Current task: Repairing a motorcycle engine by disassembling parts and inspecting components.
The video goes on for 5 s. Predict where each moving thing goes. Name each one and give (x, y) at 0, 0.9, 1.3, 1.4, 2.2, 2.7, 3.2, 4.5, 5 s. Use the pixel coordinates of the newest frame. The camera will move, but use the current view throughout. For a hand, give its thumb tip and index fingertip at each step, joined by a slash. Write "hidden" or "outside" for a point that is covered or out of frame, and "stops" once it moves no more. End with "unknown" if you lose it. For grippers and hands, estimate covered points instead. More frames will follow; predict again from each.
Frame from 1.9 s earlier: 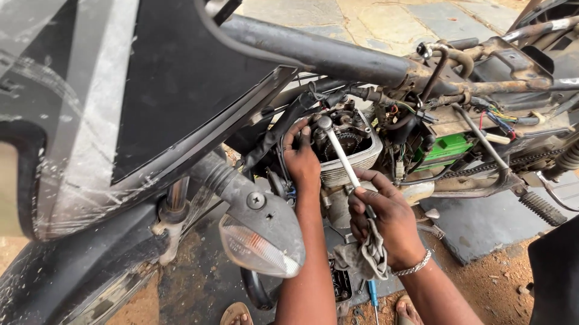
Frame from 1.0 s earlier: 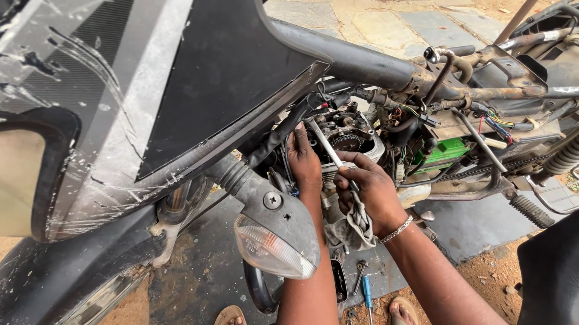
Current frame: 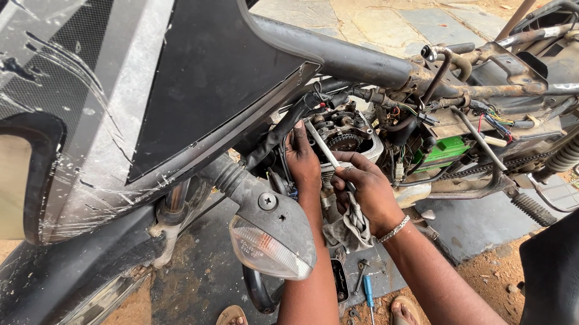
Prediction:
chrome ratchet wrench: (330, 156) (326, 158) (331, 154) (333, 155) (341, 154) (339, 157) (379, 197) outside hidden
dirty grey rag: (350, 227) (334, 223) (341, 214) (355, 218) (345, 227) (343, 224) (418, 280) outside outside
left hand: (296, 125)/(302, 120) (299, 126)/(303, 122) (301, 125)/(304, 121) (302, 125)/(305, 119) (310, 123)/(314, 119) (310, 129)/(315, 124) (326, 167)/(313, 142) outside outside/(322, 324)
right hand: (340, 168)/(332, 157) (336, 174)/(333, 155) (346, 164)/(339, 154) (345, 162)/(336, 152) (343, 167)/(333, 167) (341, 170)/(337, 166) (392, 218)/(368, 207) outside (357, 277)/(353, 272)

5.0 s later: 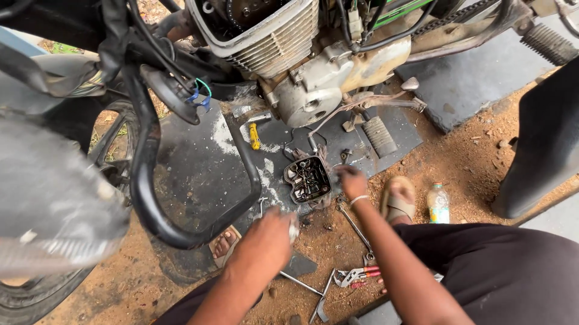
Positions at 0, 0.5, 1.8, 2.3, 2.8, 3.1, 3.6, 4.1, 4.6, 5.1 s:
dirty grey rag: (291, 229) (287, 246) (370, 196) (310, 149) (318, 134) (303, 131) (319, 148) (317, 170) (316, 194) (314, 220)
short metal stem with round head: (345, 157) (344, 154) (414, 248) (465, 225) outside outside outside outside (494, 161) hidden
L-shaped steel socket wrench: hidden hidden hidden hidden hidden hidden hidden (318, 139) (327, 137) (336, 134)
left hand: (278, 241)/(288, 229) (292, 260)/(289, 245) (370, 186)/(373, 186) (312, 145)/(302, 140) (319, 140)/(307, 123) (321, 146)/(316, 143) (318, 141)/(316, 138) (304, 123)/(312, 127) (302, 145)/(304, 133) (304, 234)/(297, 229)
right hand: (338, 172)/(334, 168) (338, 161)/(348, 164) (353, 216)/(350, 212) (383, 194)/(380, 180) (444, 174)/(440, 155) (426, 154)/(420, 142) (458, 145)/(451, 133) (449, 156)/(443, 144) (404, 152)/(400, 144) (338, 144)/(343, 134)

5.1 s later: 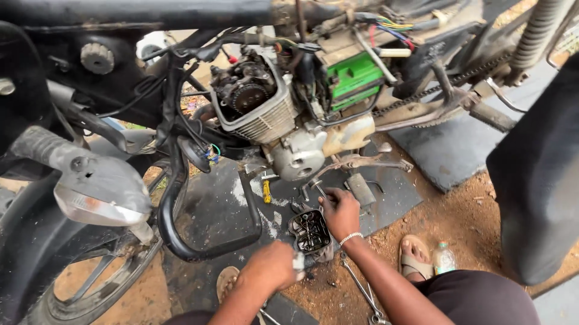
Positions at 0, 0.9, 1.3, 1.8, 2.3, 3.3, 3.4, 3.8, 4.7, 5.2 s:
dirty grey rag: (298, 263) (284, 274) (288, 234) (318, 199) (314, 200) (321, 204) (316, 201) (319, 206) (318, 204) (317, 194)
left hand: (287, 275)/(283, 270) (264, 286)/(263, 281) (294, 227)/(282, 235) (320, 184)/(323, 186) (324, 182)/(311, 188) (330, 188)/(323, 191) (325, 186)/(328, 188) (331, 189)/(318, 189) (329, 185)/(316, 188) (322, 179)/(323, 183)
right hand: (321, 198)/(326, 190) (312, 182)/(316, 177) (321, 179)/(320, 184) (338, 188)/(334, 187) (334, 208)/(337, 207) (332, 211)/(334, 209) (339, 211)/(334, 210) (325, 218)/(346, 204) (310, 223)/(325, 200) (344, 207)/(336, 208)

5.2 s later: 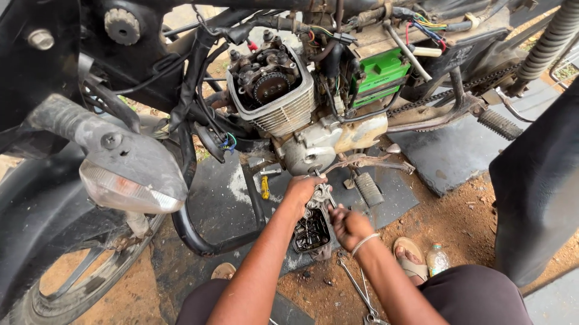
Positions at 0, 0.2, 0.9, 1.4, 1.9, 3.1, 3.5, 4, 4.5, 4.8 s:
dirty grey rag: (319, 195) (317, 202) (323, 198) (303, 216) (295, 227) (291, 197) (293, 208) (295, 222) (292, 229) (290, 232)
L-shaped steel socket wrench: (327, 193) (327, 196) (329, 195) (324, 199) (310, 198) (304, 194) (303, 190) (307, 192) hidden hidden
left hand: (325, 180)/(324, 183) (327, 182)/(314, 185) (324, 178)/(317, 180) (307, 199)/(306, 205) (297, 207)/(285, 206) (292, 196)/(282, 206) (292, 195)/(283, 203) (294, 194)/(287, 201) (293, 209)/(284, 204) (294, 212)/(282, 210)
right hand: (343, 208)/(336, 209) (335, 213)/(335, 210) (346, 204)/(338, 204) (332, 197)/(335, 189) (320, 181)/(322, 179) (296, 193)/(287, 189) (297, 195)/(288, 192) (322, 184)/(314, 185) (322, 182)/(322, 188) (321, 186)/(323, 177)

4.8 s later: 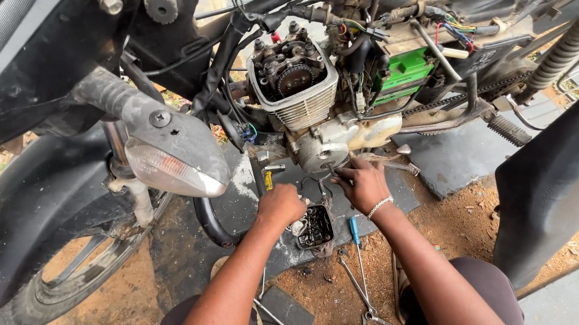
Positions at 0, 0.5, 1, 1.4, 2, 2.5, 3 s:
dirty grey rag: (298, 225) (298, 226) (298, 225) (298, 224) (298, 229) (299, 230) (301, 243)
left hand: (303, 205)/(290, 203) (303, 206)/(289, 203) (298, 208)/(290, 203) (298, 209)/(291, 205) (296, 213)/(289, 209) (295, 215)/(289, 212) (299, 225)/(293, 224)
right hand: (332, 180)/(335, 170) (339, 182)/(332, 178) (338, 178)/(333, 168) (360, 186)/(376, 195) (343, 162)/(350, 169) (340, 218)/(344, 223) (375, 211)/(378, 211)

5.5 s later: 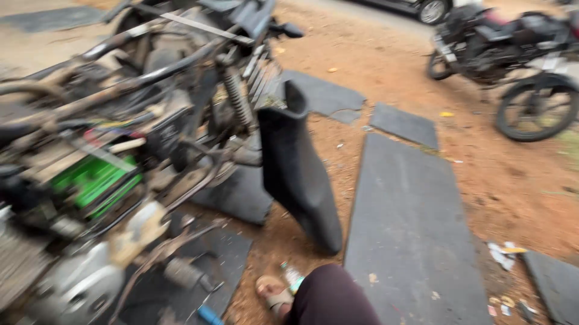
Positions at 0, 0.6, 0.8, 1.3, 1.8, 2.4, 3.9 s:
dirty grey rag: hidden outside outside (209, 303) outside outside (222, 315)
left hand: (172, 316)/(175, 320) outside outside outside outside outside outside
right hand: outside outside/(195, 312) outside/(177, 311) (209, 297)/(196, 291) outside outside/(182, 321) outside/(196, 316)

